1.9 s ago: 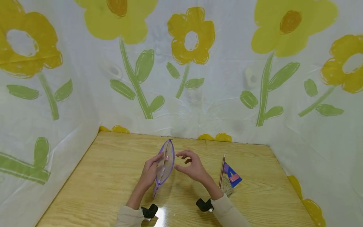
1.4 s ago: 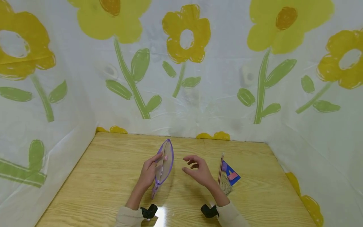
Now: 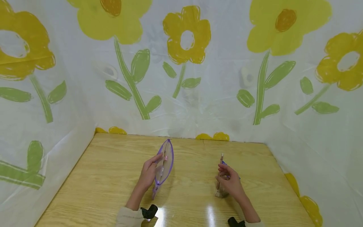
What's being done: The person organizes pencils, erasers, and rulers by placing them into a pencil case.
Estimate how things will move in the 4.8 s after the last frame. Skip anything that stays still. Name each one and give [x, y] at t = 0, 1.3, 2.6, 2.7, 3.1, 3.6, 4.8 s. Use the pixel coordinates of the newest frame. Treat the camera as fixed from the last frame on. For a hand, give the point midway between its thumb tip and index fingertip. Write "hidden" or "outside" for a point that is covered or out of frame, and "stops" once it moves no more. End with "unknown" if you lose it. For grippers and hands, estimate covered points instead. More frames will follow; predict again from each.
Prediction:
red pencil: [220, 172] [220, 172] [213, 170] [213, 170] [211, 169] stops
right hand: [216, 172] [219, 169] [214, 166] [214, 166] [210, 162] stops

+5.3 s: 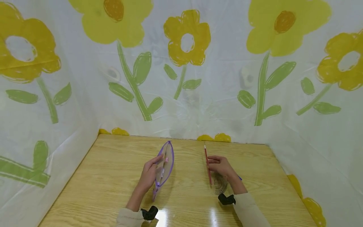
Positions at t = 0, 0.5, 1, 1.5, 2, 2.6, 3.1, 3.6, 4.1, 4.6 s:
red pencil: [208, 166] [206, 165] [205, 165] [204, 164] [202, 163] [197, 162] [190, 160] [185, 151] [175, 152] [166, 160]
right hand: [207, 162] [206, 161] [205, 161] [204, 160] [202, 160] [195, 159] [188, 158] [183, 150] [173, 150] [163, 159]

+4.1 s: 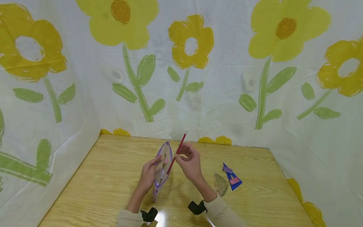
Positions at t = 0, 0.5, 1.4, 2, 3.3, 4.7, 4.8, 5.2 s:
red pencil: [177, 153] [168, 161] [162, 167] stops
right hand: [175, 151] [165, 160] [164, 159] [168, 159] [213, 175] [217, 181] stops

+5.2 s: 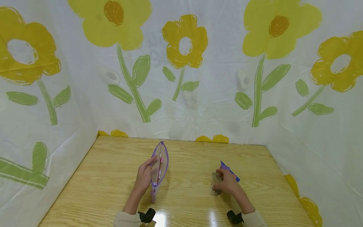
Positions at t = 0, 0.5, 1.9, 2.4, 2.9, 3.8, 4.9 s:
clear triangle ruler: [216, 182] [214, 182] [203, 178] [199, 179] [192, 172] [169, 156] [161, 166]
right hand: [214, 180] [212, 182] [200, 175] [197, 175] [188, 168] [167, 151] [163, 156]

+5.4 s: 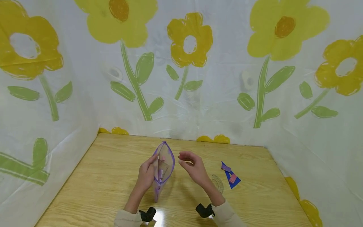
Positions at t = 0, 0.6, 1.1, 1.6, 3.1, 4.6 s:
clear protractor: [218, 184] [218, 184] [218, 184] [218, 184] [219, 184] [208, 181]
right hand: [177, 158] [187, 168] [198, 174] [207, 175] [214, 185] [209, 185]

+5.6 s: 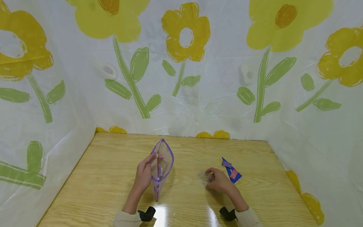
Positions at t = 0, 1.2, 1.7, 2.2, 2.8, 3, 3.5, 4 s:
clear protractor: [206, 178] [202, 175] [194, 169] [185, 161] [176, 155] [170, 158] [161, 170] [162, 169]
right hand: [204, 182] [199, 171] [191, 165] [181, 157] [172, 150] [170, 152] [170, 154] [177, 159]

